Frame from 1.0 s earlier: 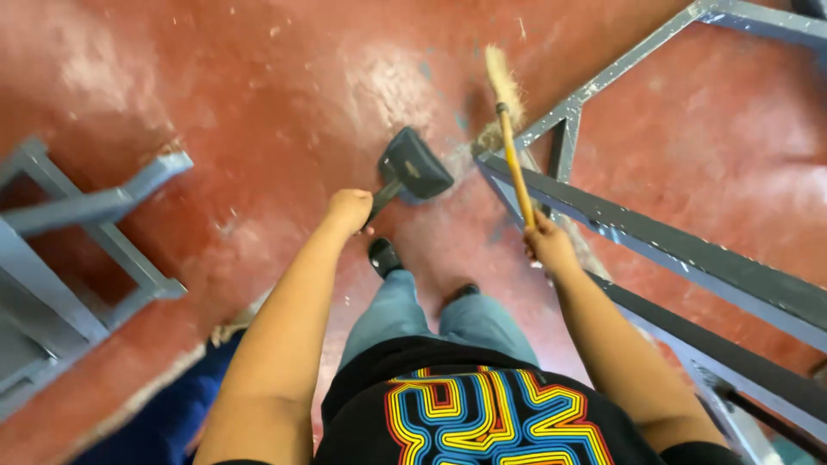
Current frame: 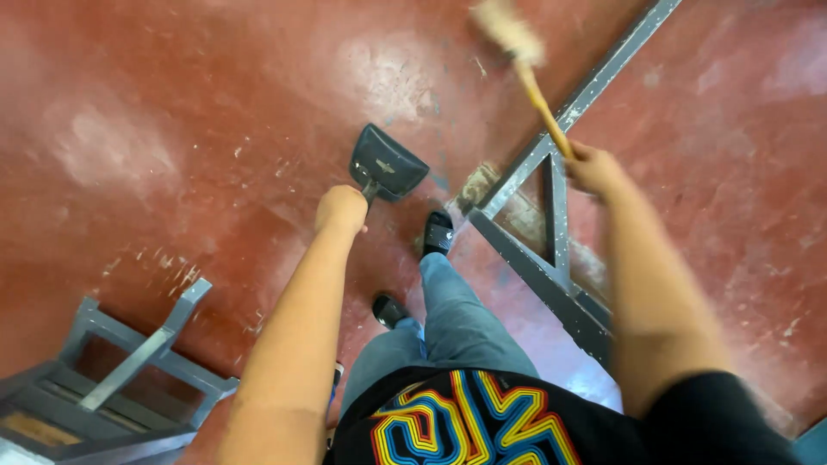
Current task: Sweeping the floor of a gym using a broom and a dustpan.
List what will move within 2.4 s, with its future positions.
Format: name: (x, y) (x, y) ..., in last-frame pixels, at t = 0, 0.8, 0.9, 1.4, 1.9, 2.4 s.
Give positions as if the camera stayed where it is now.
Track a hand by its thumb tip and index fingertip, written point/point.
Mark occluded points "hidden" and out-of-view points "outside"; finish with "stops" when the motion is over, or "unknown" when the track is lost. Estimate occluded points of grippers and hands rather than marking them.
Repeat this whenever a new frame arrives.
straw broom with yellow handle: (527, 78) (504, 10) (478, 33) (387, 19) (310, 82) outside
black long-handled dustpan: (385, 167) (357, 141) (345, 132) (274, 76) (246, 31) outside
left hand: (357, 214)/(360, 222) (263, 178)/(271, 183) (250, 167)/(258, 173) (218, 113)/(236, 134) (236, 91)/(249, 107) (251, 31)/(259, 41)
right hand: (565, 160)/(565, 159) (508, 114)/(517, 94) (471, 128)/(478, 115) (443, 101)/(448, 108) (381, 134)/(395, 134) (434, 29)/(446, 23)

